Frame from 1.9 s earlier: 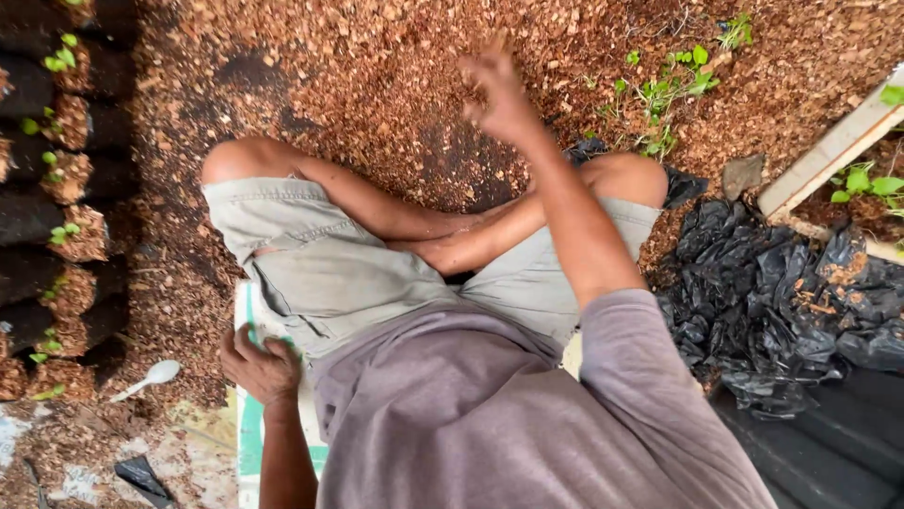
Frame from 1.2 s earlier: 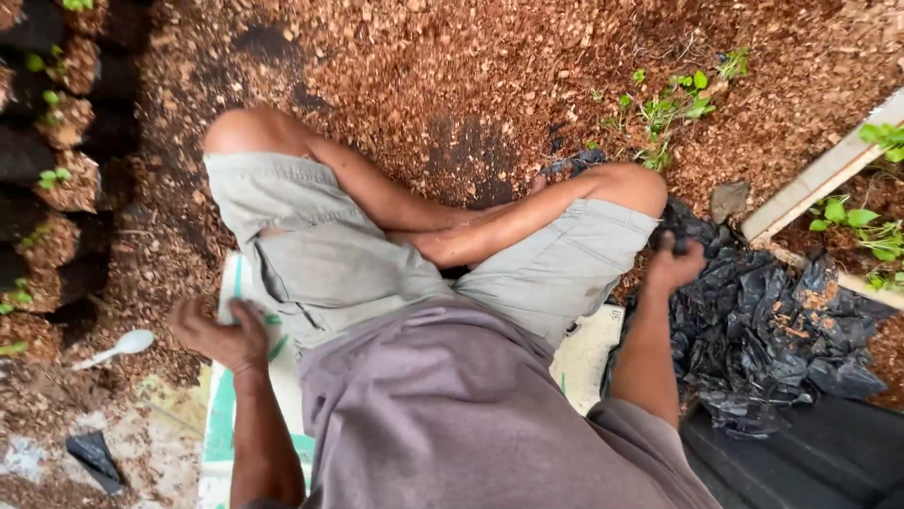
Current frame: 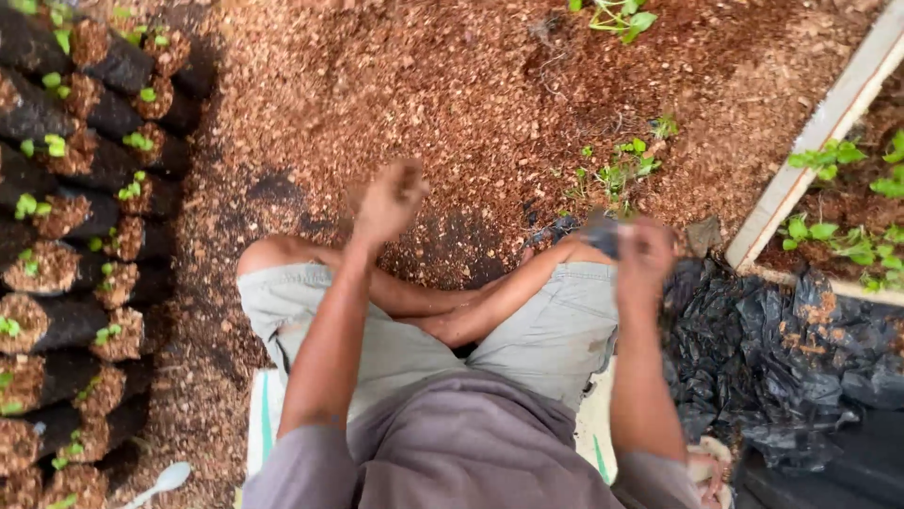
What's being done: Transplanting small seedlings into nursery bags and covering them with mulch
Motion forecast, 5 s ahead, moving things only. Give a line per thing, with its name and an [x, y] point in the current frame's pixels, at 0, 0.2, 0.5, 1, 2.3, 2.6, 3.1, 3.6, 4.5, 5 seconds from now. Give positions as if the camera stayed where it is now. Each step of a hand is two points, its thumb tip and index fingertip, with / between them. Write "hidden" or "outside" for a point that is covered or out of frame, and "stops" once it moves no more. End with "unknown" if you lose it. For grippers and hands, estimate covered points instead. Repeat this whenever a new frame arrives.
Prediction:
small black plastic nursery bag: [602, 236] [483, 226] [450, 244] [443, 244] [439, 243] [445, 242] [444, 241] [443, 240] [434, 238] [443, 239]
left hand: [428, 186]/[424, 171] [467, 242]/[463, 208] [418, 224]/[423, 228] [403, 229]/[405, 230] [422, 248]/[422, 231] [437, 256]/[432, 236] [429, 249]/[427, 231] [430, 245]/[422, 236] [409, 236]/[404, 237] [419, 254]/[413, 236]
right hand: [620, 226]/[621, 227] [510, 212]/[502, 209] [479, 239]/[473, 220] [482, 236]/[486, 226] [438, 256]/[446, 242] [456, 252]/[457, 245] [451, 243]/[461, 234] [454, 240]/[467, 233] [440, 249]/[444, 238] [463, 239]/[465, 242]

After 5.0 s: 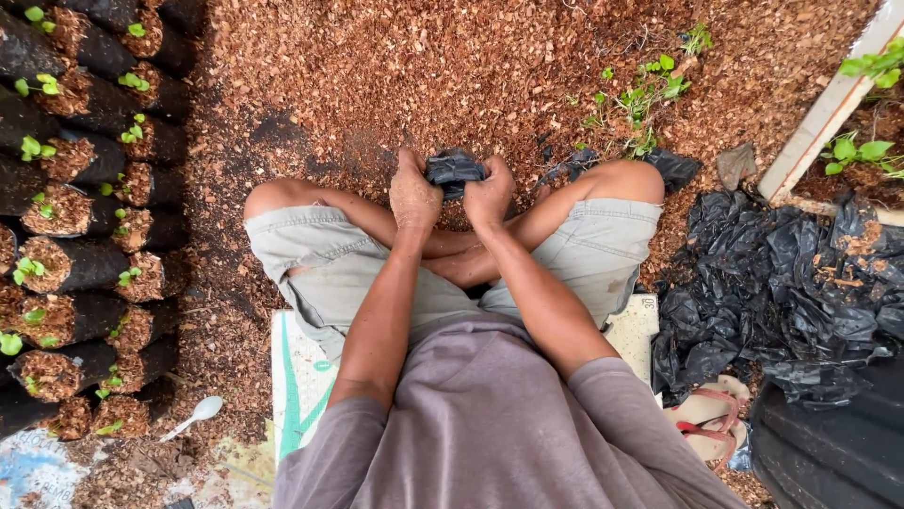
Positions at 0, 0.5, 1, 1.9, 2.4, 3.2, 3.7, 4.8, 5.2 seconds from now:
small black plastic nursery bag: [453, 171] [448, 174] [445, 180] [443, 169] [442, 174] [442, 162] [453, 163] [436, 157] [425, 149]
left hand: [428, 187]/[421, 168] [424, 185]/[425, 173] [424, 178]/[417, 169] [431, 181]/[421, 164] [429, 174]/[424, 172] [428, 173]/[422, 170] [446, 171]/[453, 166] [348, 25]/outside [364, 57]/[346, 26]
right hand: [475, 172]/[477, 174] [470, 178]/[476, 174] [462, 180]/[470, 181] [476, 175]/[478, 180] [460, 169]/[464, 160] [471, 173]/[470, 163] [479, 154]/[475, 143] [455, 167]/[438, 136] [443, 158]/[426, 131]

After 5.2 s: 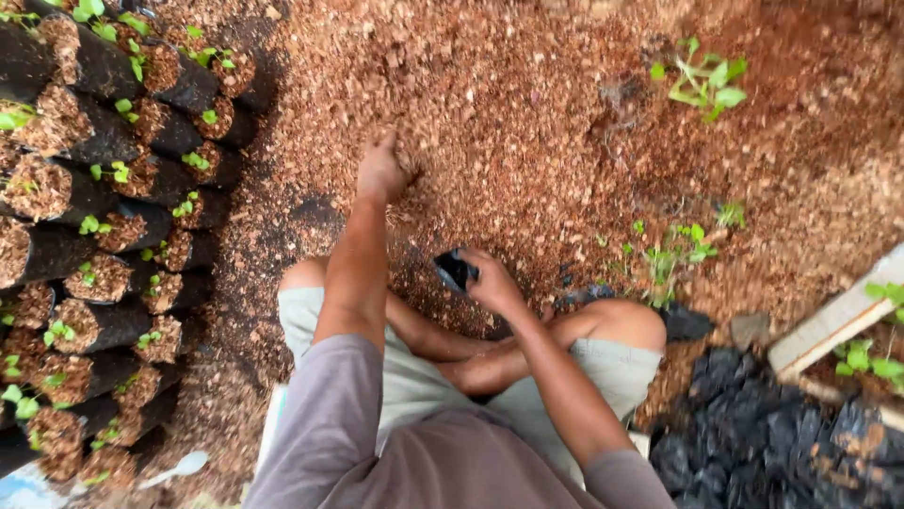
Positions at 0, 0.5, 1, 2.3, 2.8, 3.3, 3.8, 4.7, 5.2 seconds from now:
small black plastic nursery bag: [453, 270] [468, 282] [465, 285] [464, 293] [466, 292] [468, 290] [464, 292] [461, 291] [467, 294]
left hand: [414, 170]/[403, 140] [481, 255]/[438, 223] [435, 263]/[437, 247] [445, 251]/[453, 223] [487, 281]/[470, 268] [451, 288]/[458, 262] [447, 295]/[453, 287] [454, 312]/[469, 292] [447, 308]/[460, 304]
right hand: [468, 283]/[457, 253] [470, 297]/[470, 290] [467, 300]/[477, 273] [472, 308]/[469, 278] [464, 307]/[468, 273] [475, 314]/[476, 275] [476, 292]/[485, 295] [473, 290]/[480, 297] [477, 295]/[488, 287]

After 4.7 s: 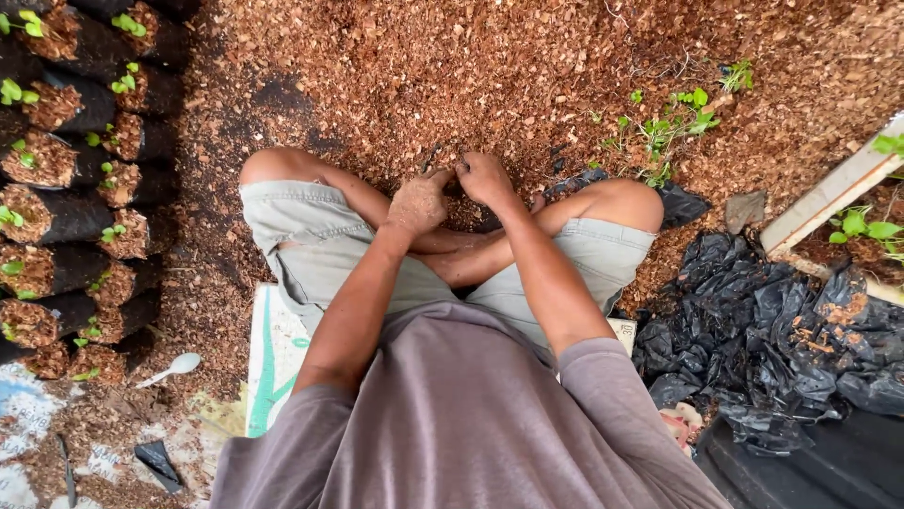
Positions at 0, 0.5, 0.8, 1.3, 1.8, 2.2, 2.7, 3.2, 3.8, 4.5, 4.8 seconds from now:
small black plastic nursery bag: [444, 173] [451, 175] [452, 181] [458, 175] [451, 173] [447, 175] [455, 180] [458, 176] [457, 189] stops
left hand: [438, 195]/[453, 175] [430, 192]/[445, 189] [450, 206]/[462, 180] [442, 166]/[454, 150] [390, 110]/[335, 43] [410, 110]/[419, 82] [467, 160]/[442, 118] [452, 167]/[450, 127] [454, 173]/[435, 145] [477, 214]/[470, 173] [410, 165]/[397, 141]
right hand: [456, 169]/[464, 178] [460, 171]/[473, 166] [468, 166]/[472, 179] [472, 186]/[477, 168] [464, 179]/[458, 170] [472, 177]/[458, 167] [468, 187]/[465, 158] [482, 194]/[472, 159] [480, 187]/[470, 167] [486, 166]/[500, 145] [642, 112]/[626, 101]

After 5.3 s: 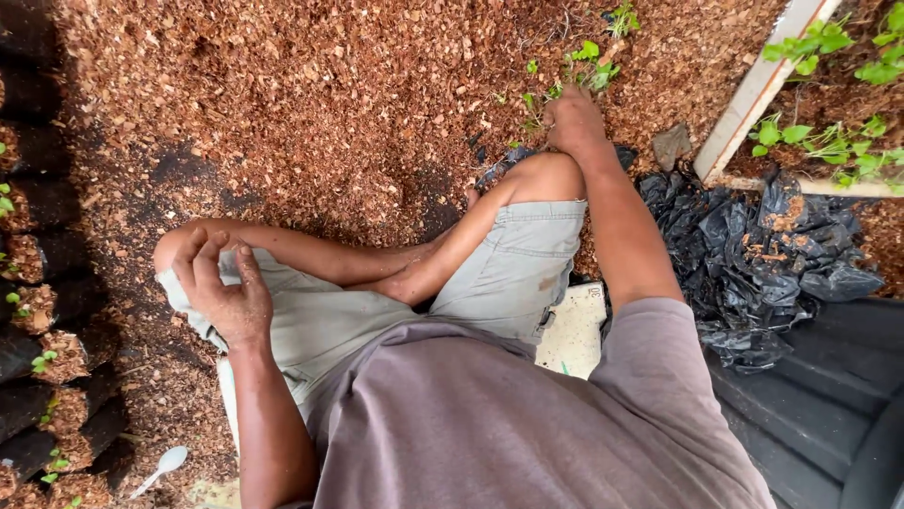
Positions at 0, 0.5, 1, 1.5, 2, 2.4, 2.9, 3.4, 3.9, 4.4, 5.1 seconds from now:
small seedling with round green leaves: hidden [541, 49] [502, 94] [473, 98] [480, 108] [424, 97] [411, 92] [300, 96] [323, 181] [328, 196] [401, 147]
long-stemmed leafy seedling: hidden [551, 32] [513, 70] [488, 78] [531, 70] [610, 55] hidden hidden hidden hidden hidden
tangled green seedling sprig: hidden [526, 124] [485, 141] [481, 142] [498, 131] [498, 104] [450, 149] [511, 113] hidden hidden hidden
thin yellow-green seedling: hidden hidden hidden hidden hidden hidden hidden hidden [525, 68] [449, 135] [445, 133]
left hand: [238, 247]/[220, 233] [308, 226]/[297, 214] [440, 147]/[442, 137] [475, 114]/[472, 114] [481, 114]/[475, 122] [449, 92]/[446, 95] [434, 101]/[427, 99] [329, 104]/[335, 110] [348, 187]/[344, 191] [351, 209]/[344, 205] [414, 160]/[422, 160]
right hand: [553, 138]/[547, 128] [543, 77]/[543, 50] [492, 112]/[503, 70] [483, 123]/[486, 85] [517, 86]/[513, 75] [611, 58]/[602, 48] [533, 113]/[543, 66] [513, 80]/[506, 75] [498, 102]/[484, 101] [449, 125]/[446, 128] [446, 141]/[448, 139]

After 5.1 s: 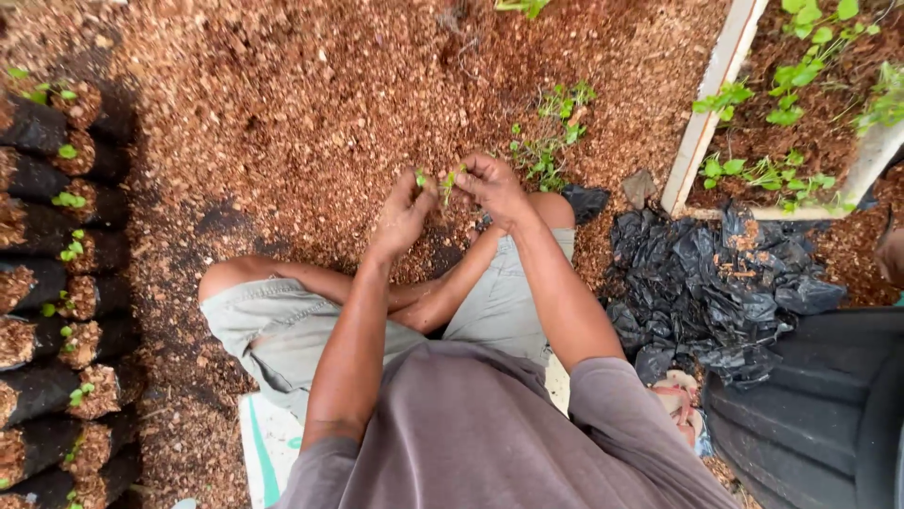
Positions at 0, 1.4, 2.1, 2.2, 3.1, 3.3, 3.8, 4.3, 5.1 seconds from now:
small seedling with round green leaves: [421, 180] [433, 194] [412, 223] [410, 228] hidden hidden hidden hidden [390, 240]
left hand: [432, 189]/[437, 190] [444, 207]/[440, 211] [420, 232]/[396, 211] [417, 238]/[415, 203] [371, 251]/[369, 247] [375, 251]/[372, 244] [380, 242]/[378, 238] [383, 240]/[381, 238] [379, 242]/[387, 232]
right hand: [456, 176]/[457, 175] [452, 202]/[462, 188] [423, 235]/[423, 206] [418, 243]/[419, 215] [412, 258]/[391, 235] [415, 255]/[390, 231] [408, 257]/[393, 239] [411, 263]/[402, 249] [415, 258]/[398, 239]

